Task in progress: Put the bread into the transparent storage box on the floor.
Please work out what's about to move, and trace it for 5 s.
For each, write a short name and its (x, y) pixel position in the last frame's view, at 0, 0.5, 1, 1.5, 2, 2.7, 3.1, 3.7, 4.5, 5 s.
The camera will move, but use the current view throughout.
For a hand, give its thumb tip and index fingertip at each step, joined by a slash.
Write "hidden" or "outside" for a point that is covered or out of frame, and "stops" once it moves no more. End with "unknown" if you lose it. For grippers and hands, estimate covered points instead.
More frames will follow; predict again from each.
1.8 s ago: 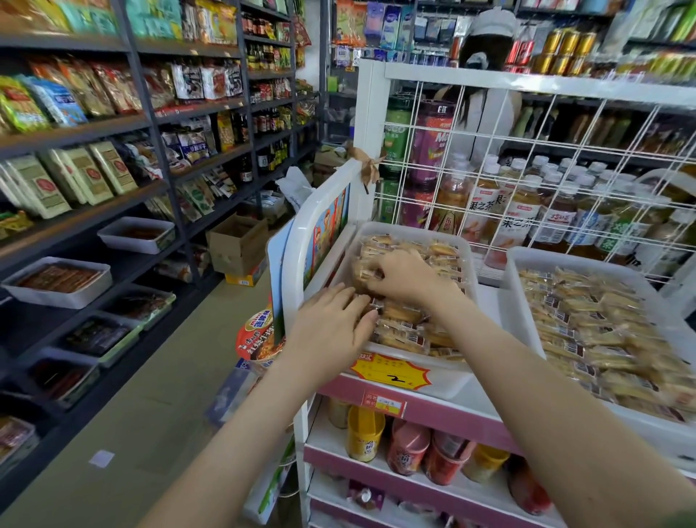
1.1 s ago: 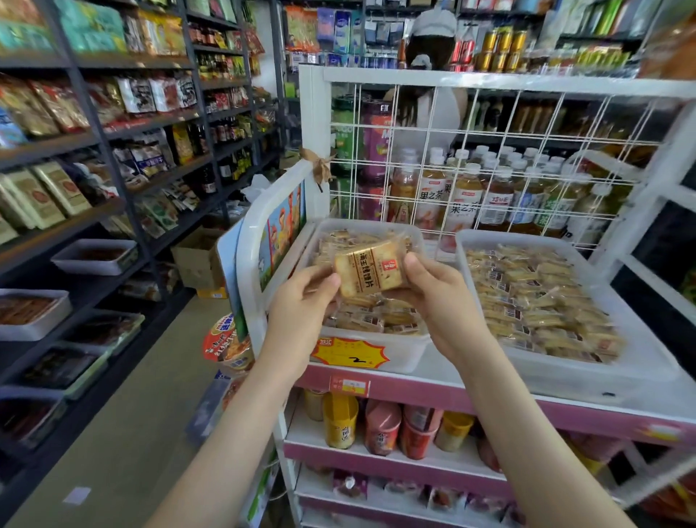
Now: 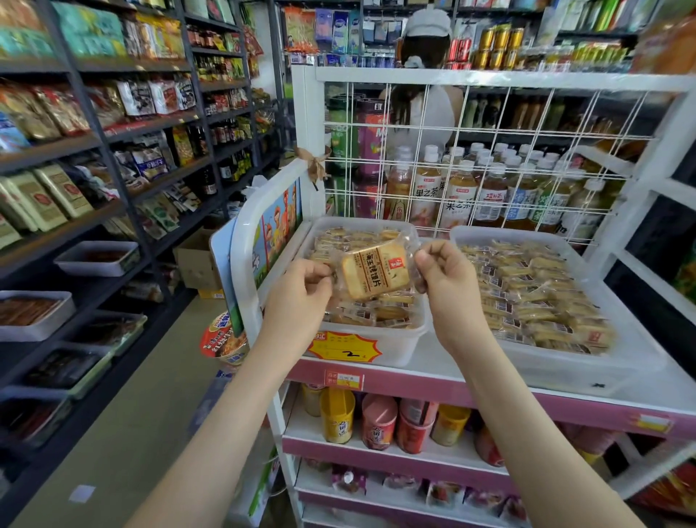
wrapped toasted bread slice packet: (375, 271) (344, 267) (352, 284) (358, 283) (366, 214) hidden hidden hidden hidden hidden
wrapped toasted bread slice packet: hidden hidden hidden hidden hidden hidden (323, 256) (324, 255) (381, 325) outside
left hand: (329, 272)/(330, 264) (350, 269)/(353, 249) (358, 285)/(361, 268) (355, 288)/(364, 262) (293, 191)/(354, 208) (326, 283)/(321, 249) (345, 291)/(334, 263) (345, 293)/(333, 263) (356, 332)/(357, 314) outside
right hand: (419, 255)/(414, 257) (384, 259)/(368, 234) (389, 267)/(380, 266) (399, 268)/(395, 275) (351, 222)/(357, 195) (321, 278)/(322, 287) (326, 253)/(325, 243) (324, 254)/(326, 250) (425, 322)/(403, 323) outside

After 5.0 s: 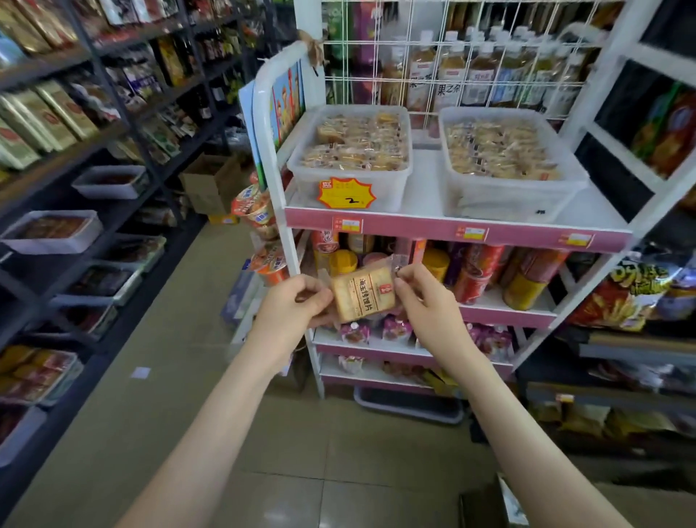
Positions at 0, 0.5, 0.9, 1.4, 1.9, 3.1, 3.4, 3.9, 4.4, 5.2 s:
wrapped toasted bread slice packet: (364, 292) (326, 303) (321, 274) (292, 269) (259, 269) (358, 51) (338, 79) (325, 112) hidden hidden
left hand: (325, 296)/(328, 299) (284, 301)/(283, 304) (336, 273)/(331, 259) (289, 287)/(283, 260) (249, 293)/(246, 254) (331, 127)/(345, 53) (325, 106)/(312, 66) (324, 119)/(308, 83) (335, 143)/(323, 118) (339, 143)/(328, 131)
right hand: (398, 281)/(394, 287) (367, 297)/(357, 299) (337, 292)/(320, 292) (321, 267)/(327, 229) (309, 257)/(301, 263) (343, 74)/(339, 60) (330, 81)/(333, 80) (324, 94)/(327, 97) (327, 136)/(330, 142) (326, 132)/(325, 127)

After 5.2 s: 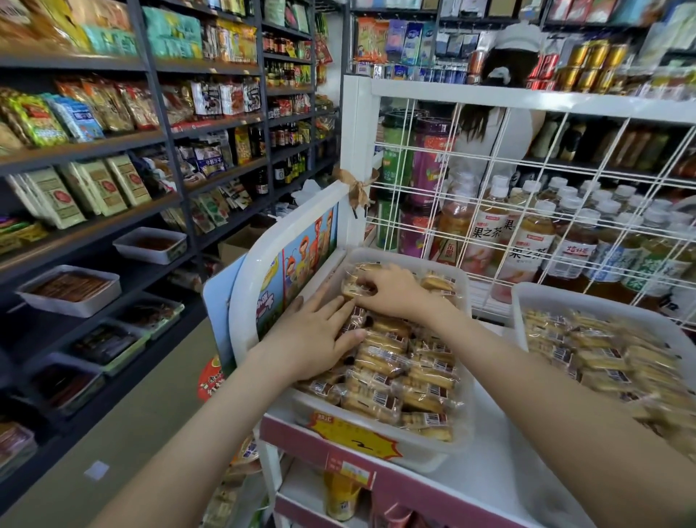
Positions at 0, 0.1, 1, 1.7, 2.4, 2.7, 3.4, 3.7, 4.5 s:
wrapped toasted bread slice packet: (358, 285) (355, 287) (386, 344) outside outside outside hidden hidden hidden
left hand: (362, 327)/(354, 295) (362, 327)/(354, 295) (351, 343)/(359, 336) outside outside outside unknown
right hand: (352, 293)/(353, 280) (351, 293)/(351, 280) (437, 322)/(405, 320) outside outside outside unknown

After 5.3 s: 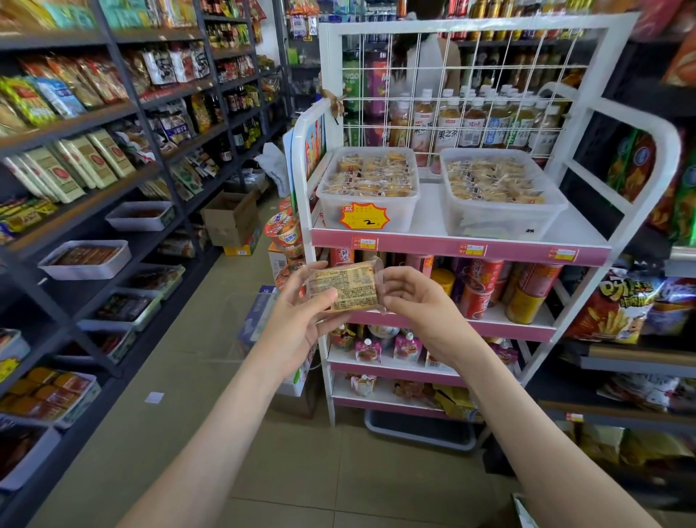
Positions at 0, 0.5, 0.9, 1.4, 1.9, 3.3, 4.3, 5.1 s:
wrapped toasted bread slice packet: (345, 287) (371, 275) (381, 199) (360, 127) hidden hidden hidden hidden
wrapped toasted bread slice packet: hidden hidden hidden hidden hidden (359, 133) (389, 282) (349, 310)
left hand: (338, 294)/(334, 266) (364, 280)/(364, 253) (381, 198)/(371, 177) (358, 150)/(348, 115) (363, 170)/(347, 149) (366, 171)/(352, 164) (361, 287)/(365, 281) (323, 315)/(327, 308)
right hand: (383, 303)/(375, 280) (410, 271)/(401, 260) (413, 191)/(416, 182) (360, 125)/(367, 113) (349, 168)/(343, 167) (363, 121)/(362, 124) (414, 266)/(407, 270) (375, 297)/(371, 302)

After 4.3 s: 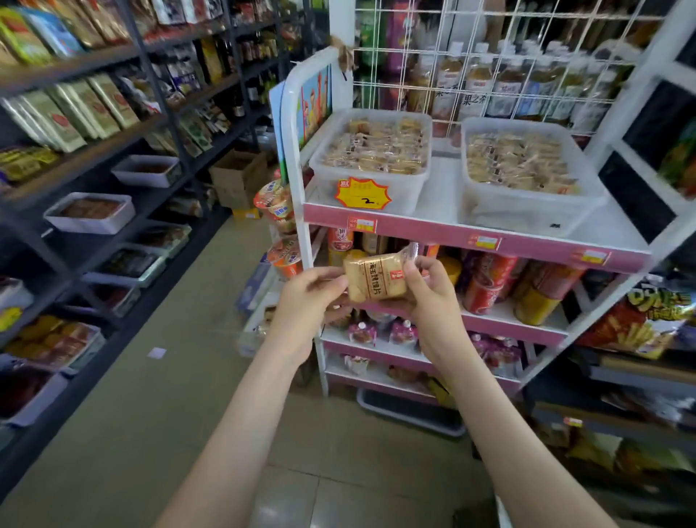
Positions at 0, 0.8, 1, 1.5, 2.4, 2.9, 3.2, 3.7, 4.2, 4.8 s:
wrapped toasted bread slice packet: (376, 278) (326, 306) (326, 309) (325, 299) (342, 290) (347, 287) (325, 282) (326, 280) (352, 263) (395, 145)
left hand: (343, 281)/(348, 275) (296, 311)/(302, 302) (294, 315)/(302, 303) (292, 305)/(302, 300) (297, 276)/(307, 302) (300, 284)/(304, 286) (352, 289)/(346, 260) (318, 292)/(320, 267) (342, 272)/(340, 236) (400, 166)/(385, 121)
right hand: (407, 262)/(400, 265) (358, 294)/(352, 299) (358, 299)/(355, 301) (356, 292)/(349, 291) (382, 286)/(378, 285) (389, 279)/(386, 278) (339, 279)/(324, 275) (373, 272)/(368, 260) (390, 262)/(384, 253) (397, 163)/(413, 127)

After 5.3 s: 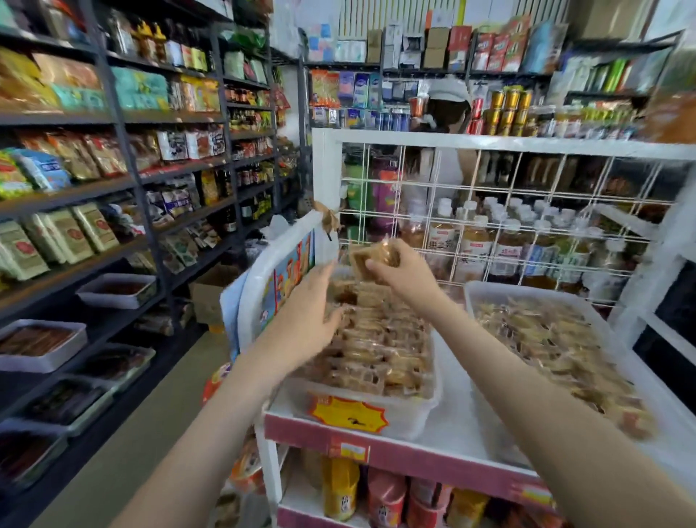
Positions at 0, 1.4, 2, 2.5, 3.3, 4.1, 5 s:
wrapped toasted bread slice packet: hidden (346, 282) (360, 244) (413, 435) outside outside outside
left hand: (349, 301)/(336, 252) (363, 311)/(344, 287) (351, 275)/(349, 277) (370, 453)/(377, 453) outside outside outside
right hand: (367, 260)/(375, 252) (347, 277)/(341, 273) (375, 234)/(369, 229) (456, 430)/(447, 433) outside outside outside

